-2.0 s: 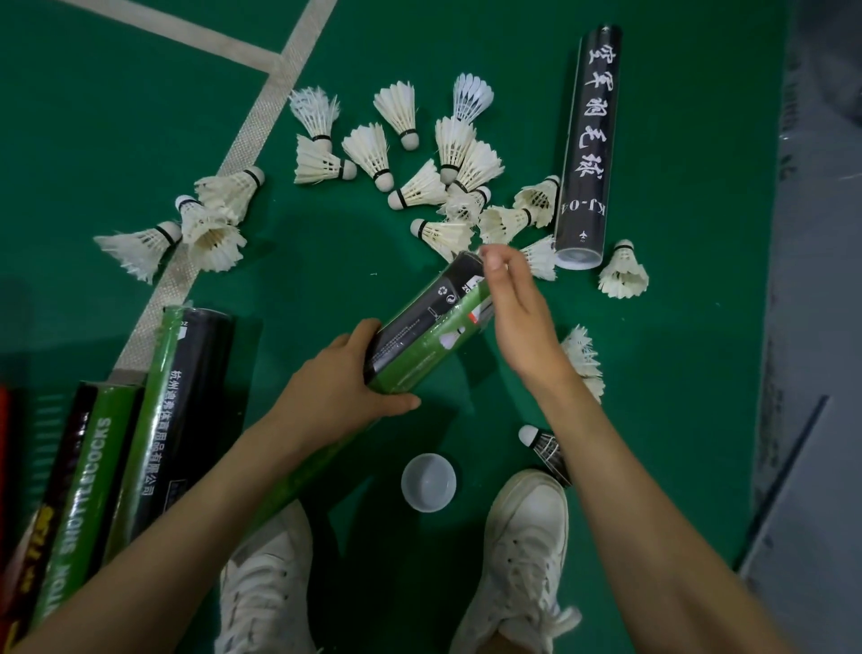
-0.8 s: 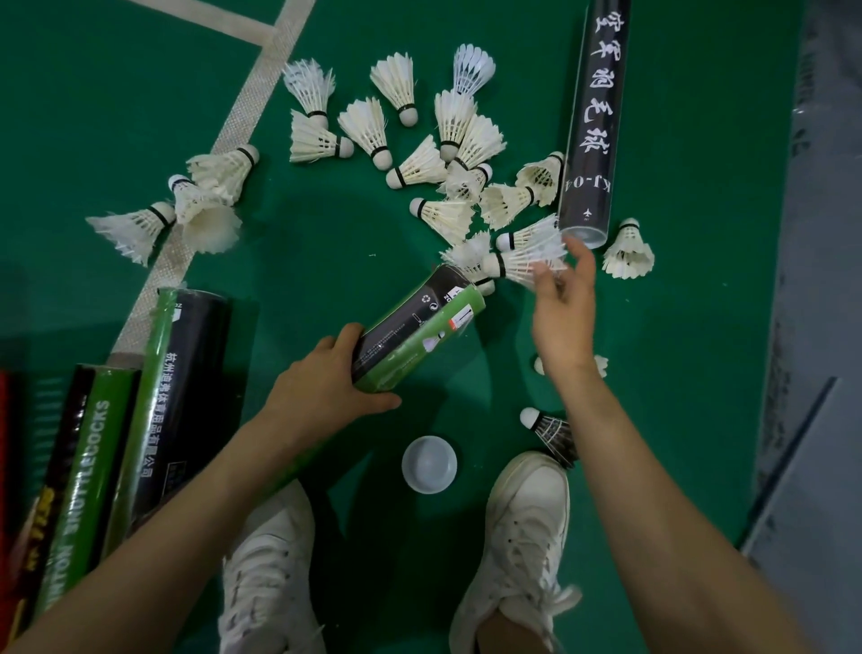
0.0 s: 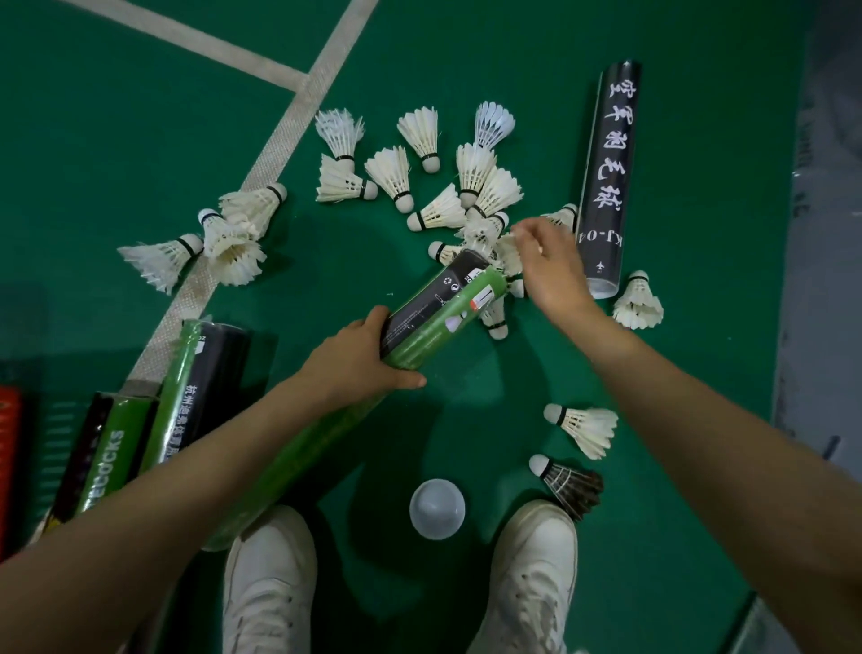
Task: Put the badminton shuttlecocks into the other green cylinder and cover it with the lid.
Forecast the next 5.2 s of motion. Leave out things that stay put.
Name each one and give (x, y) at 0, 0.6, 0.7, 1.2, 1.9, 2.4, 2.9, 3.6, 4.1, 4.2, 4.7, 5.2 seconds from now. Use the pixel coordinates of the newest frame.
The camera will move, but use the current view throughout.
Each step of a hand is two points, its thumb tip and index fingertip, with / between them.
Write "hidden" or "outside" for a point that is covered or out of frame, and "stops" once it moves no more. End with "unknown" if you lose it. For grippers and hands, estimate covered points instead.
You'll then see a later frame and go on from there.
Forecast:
green and black shuttlecock tube: (361, 388) (363, 375) (360, 380) (357, 413) (350, 408) (373, 409) (374, 408) (353, 408) (374, 405) (376, 402) (361, 390) (330, 397)
white feather shuttlecock: (512, 243) (525, 233) (524, 220) hidden hidden hidden hidden hidden hidden hidden hidden hidden
white feather shuttlecock: (516, 276) (516, 276) (516, 276) (518, 297) (520, 321) (520, 307) hidden hidden hidden hidden hidden hidden
white feather shuttlecock: (494, 317) (494, 317) (494, 317) (494, 317) (494, 317) (494, 317) (509, 294) (526, 269) (526, 281) (517, 283) hidden hidden
white feather shuttlecock: (446, 253) (446, 253) (446, 253) (446, 253) (446, 253) (446, 253) (446, 253) (446, 253) (446, 253) (446, 253) (446, 253) (450, 271)
left hand: (427, 377)/(396, 322) (421, 371)/(387, 319) (419, 376)/(385, 321) (422, 409)/(382, 352) (403, 412)/(363, 360) (420, 432)/(389, 356) (427, 427)/(394, 357) (419, 407)/(371, 344) (434, 415)/(396, 336) (438, 412)/(399, 334) (420, 385)/(383, 323) (391, 378)/(351, 327)
right hand: (519, 231)/(507, 230) (538, 226)/(540, 230) (547, 210)/(543, 213) (490, 249)/(467, 241) (509, 330)/(537, 317) (525, 284)/(507, 271) (492, 257)/(456, 266) (522, 255)/(529, 259) (514, 284)/(503, 256) (504, 277)/(499, 258) (506, 235)/(478, 236) (464, 257)/(465, 257)

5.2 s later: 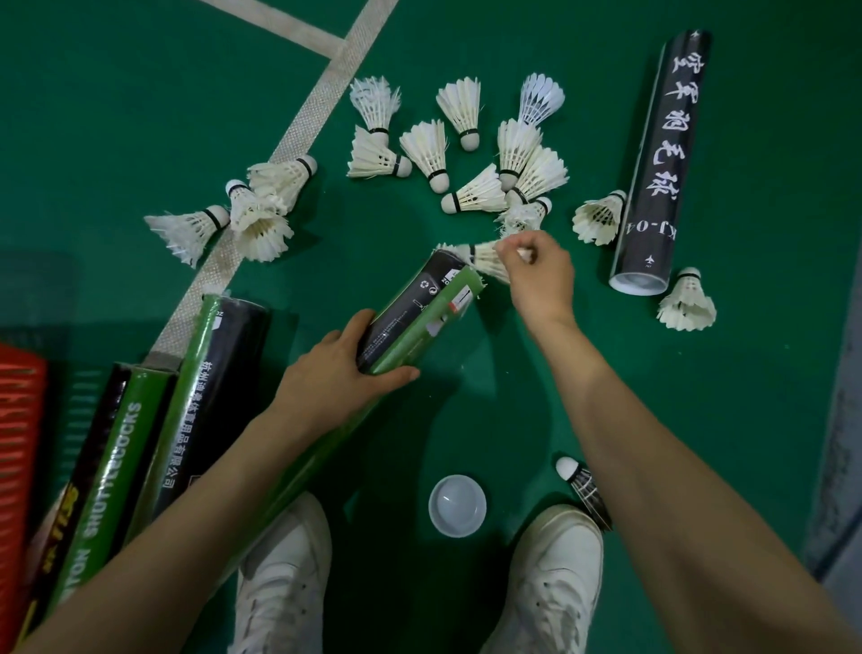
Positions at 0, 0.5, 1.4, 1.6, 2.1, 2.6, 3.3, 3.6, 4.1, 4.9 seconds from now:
green and black shuttlecock tube: (353, 384) (381, 398) (478, 392) (478, 392) (438, 382) (430, 415) (397, 437) (392, 422) (374, 418) (406, 431)
white feather shuttlecock: (490, 258) (526, 274) hidden hidden hidden hidden hidden hidden hidden hidden
white feather shuttlecock: (687, 302) (687, 302) (691, 294) (690, 295) (642, 282) (577, 330) hidden hidden hidden hidden
white feather shuttlecock: (595, 422) (595, 422) (595, 422) (595, 422) (595, 422) (595, 422) (589, 417) (589, 356) (556, 321) hidden
left hand: (419, 368)/(378, 312) (449, 399)/(417, 319) (530, 412)/(501, 336) (527, 412)/(497, 336) (495, 397)/(461, 324) (485, 450)/(460, 350) (474, 450)/(446, 364) (465, 437)/(435, 354) (444, 424)/(416, 340) (481, 441)/(458, 367)
right hand: (503, 243)/(504, 243) (548, 232)/(530, 213) (691, 289)/(698, 285) (679, 298)/(693, 285) (667, 277)/(677, 258) (596, 317)/(590, 285) (603, 446)/(619, 403) (574, 373)/(607, 363) (559, 271)/(543, 308) (571, 297)/(545, 298)

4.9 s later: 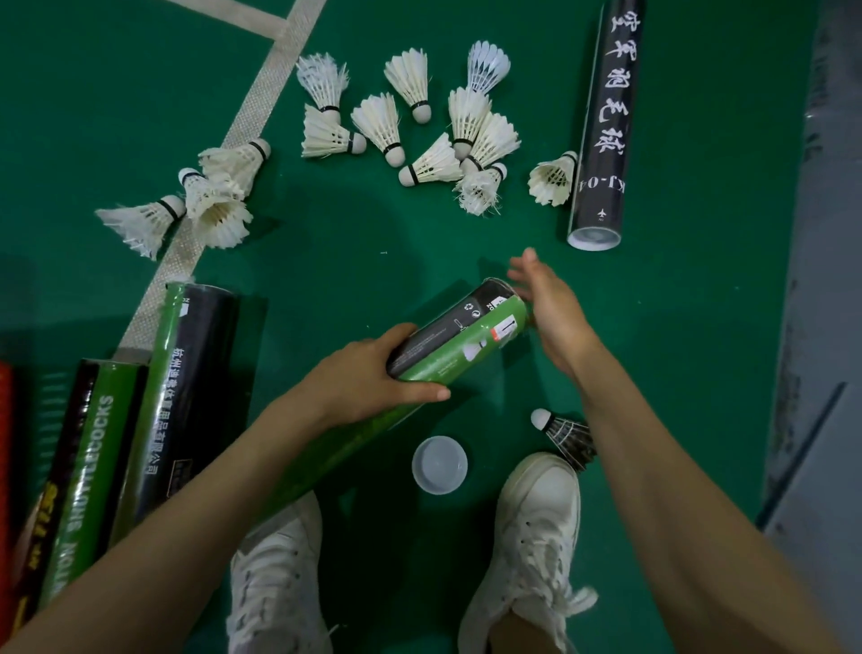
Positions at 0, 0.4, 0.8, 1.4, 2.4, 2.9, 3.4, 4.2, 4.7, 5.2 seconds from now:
green and black shuttlecock tube: (380, 394) (389, 408) (383, 407) (342, 382) (320, 318) (304, 308) (310, 311) (304, 308) (293, 303) (290, 292)
black feather shuttlecock: (566, 437) (566, 437) (551, 401) (516, 233) hidden hidden hidden hidden hidden hidden
white feather shuttlecock: (432, 164) (432, 164) (432, 164) (432, 164) (432, 164) (417, 166) (417, 103) hidden hidden hidden
white feather shuttlecock: (380, 127) (380, 127) (380, 127) (380, 127) (380, 127) (380, 127) (380, 127) (380, 127) (380, 127) (407, 104)
left hand: (450, 392)/(426, 330) (444, 420)/(410, 344) (438, 420)/(401, 343) (421, 353)/(382, 284) (382, 270)/(341, 231) (361, 255)/(314, 228) (370, 273)/(326, 223) (361, 273)/(310, 229) (346, 251)/(303, 225) (345, 239)/(298, 205)
right hand: (527, 251)/(505, 257) (527, 401)/(549, 386) (539, 402)/(543, 386) (501, 221)/(504, 210) (436, 163)/(439, 138) (409, 160)/(419, 149) (442, 97)/(436, 47) (378, 113)/(369, 140) (402, 144)/(359, 81) (404, 78)/(411, 71)

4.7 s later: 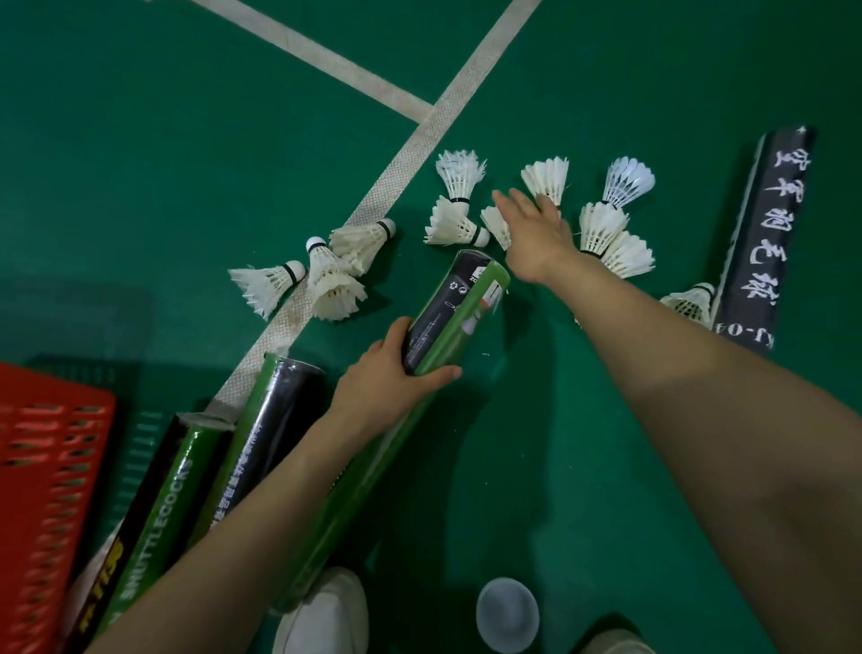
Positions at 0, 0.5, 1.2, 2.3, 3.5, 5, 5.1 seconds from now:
green and black shuttlecock tube: (393, 405) (397, 400) (532, 496) outside outside (359, 551) (351, 554)
white feather shuttlecock: (497, 225) (550, 221) outside outside (565, 542) hidden hidden
left hand: (461, 366)/(417, 321) (467, 362)/(421, 307) (633, 578)/(522, 420) outside/(640, 544) (439, 624)/(463, 507) (456, 533)/(410, 476) (449, 532)/(401, 479)
right hand: (532, 254)/(501, 186) (561, 206)/(566, 195) unknown

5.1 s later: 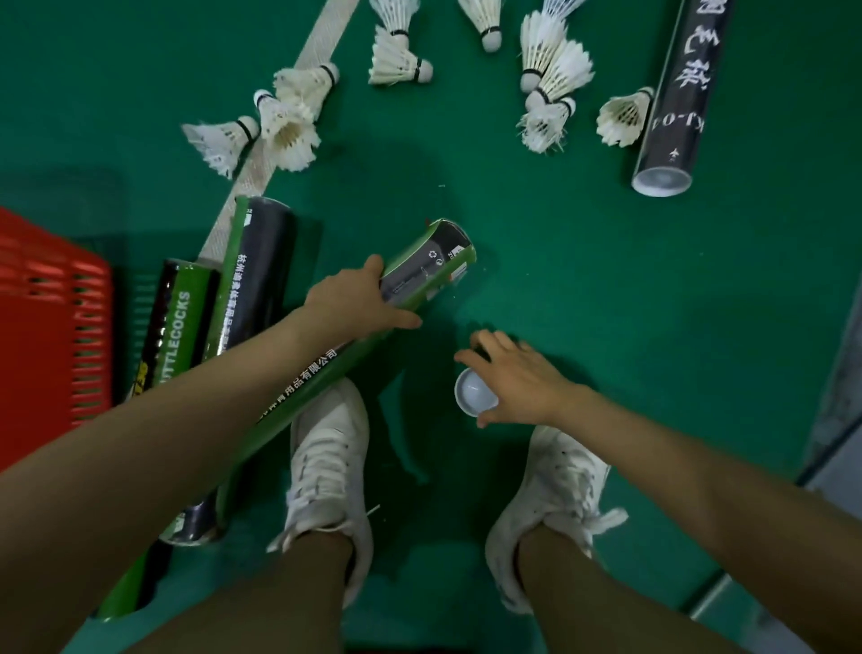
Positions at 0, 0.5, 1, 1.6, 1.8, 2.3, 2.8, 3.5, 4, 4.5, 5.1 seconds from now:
green and black shuttlecock tube: (339, 348) (408, 335) (407, 342) (441, 271) (457, 280) (463, 180) (453, 149) (464, 133) (458, 159) (454, 137) (463, 98)
translucent round lid: (475, 391) (514, 257) (504, 264) (540, 192) (582, 157) hidden hidden hidden hidden hidden hidden
white round lid: hidden (321, 321) (321, 321) (321, 321) (321, 321) (321, 321) (321, 321) (321, 321) (334, 328) (354, 293) (404, 185)
left hand: (421, 322)/(374, 287) (451, 355)/(410, 307) (453, 354)/(407, 308) (490, 296)/(446, 229) (481, 315)/(452, 241) (452, 237)/(437, 193) (442, 268)/(408, 203) (443, 247)/(419, 166) (348, 335)/(327, 275) (380, 303)/(379, 277) (435, 208)/(401, 195)
right hand: (474, 419)/(455, 348) (507, 252)/(496, 242) (476, 264)/(468, 242) (502, 194)/(479, 216) (552, 152)/(514, 182) (462, 170)/(450, 184) (465, 134)/(454, 153) (447, 123)/(475, 136) (432, 170)/(480, 165) (429, 131)/(453, 151) (453, 65)/(431, 102)

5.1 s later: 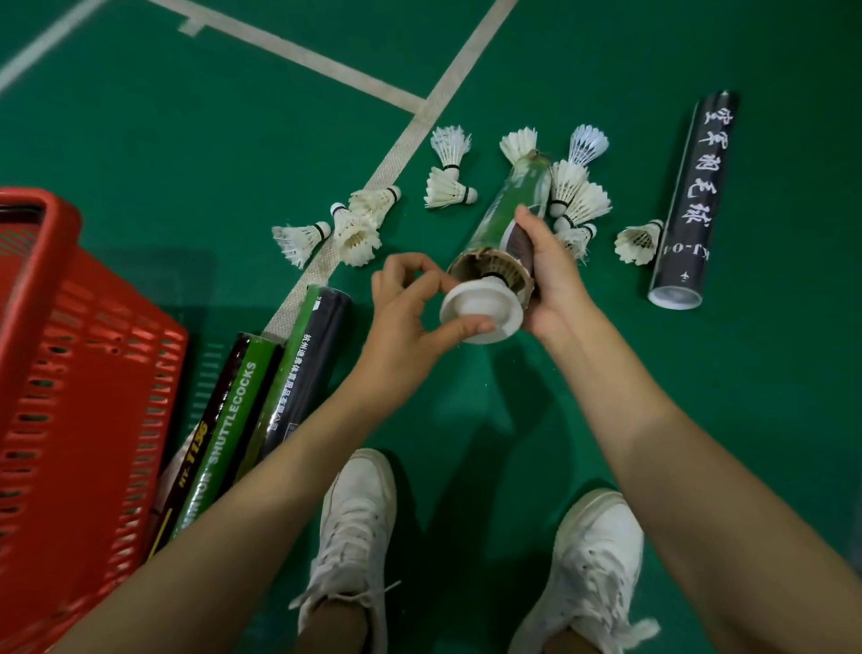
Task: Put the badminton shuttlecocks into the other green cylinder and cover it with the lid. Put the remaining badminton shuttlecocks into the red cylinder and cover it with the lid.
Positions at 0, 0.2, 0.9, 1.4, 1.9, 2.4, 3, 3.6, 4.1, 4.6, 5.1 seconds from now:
green and black shuttlecock tube: (509, 229) (507, 230) (504, 232) (500, 250) (491, 235) (453, 316) (350, 349) (436, 268) stops
white round lid: (481, 310) (479, 307) (475, 296) (466, 323) (447, 377) hidden hidden hidden hidden hidden hidden
red, white and black shuttlecock tube: (695, 200) (695, 200) (695, 200) (695, 200) (695, 200) (695, 200) (695, 200) (695, 200) (686, 193) (617, 188) (534, 296)
left hand: (489, 318)/(463, 305) (487, 315)/(463, 301) (487, 304)/(445, 234) (484, 327)/(457, 271) (445, 348)/(440, 307) (384, 422)/(382, 347) (379, 385)/(381, 326) (566, 291)/(555, 254) (615, 258)/(601, 263) (573, 327)/(553, 290) (526, 244)/(497, 244)
right hand: (505, 210)/(485, 233) (496, 214)/(476, 237) (489, 216)/(465, 235) (480, 243)/(483, 261) (456, 288)/(507, 275) (471, 269)/(478, 277) (414, 341)/(417, 329) (646, 259)/(702, 224) (661, 234)/(649, 239) (594, 240)/(589, 252) (527, 316)/(558, 280)

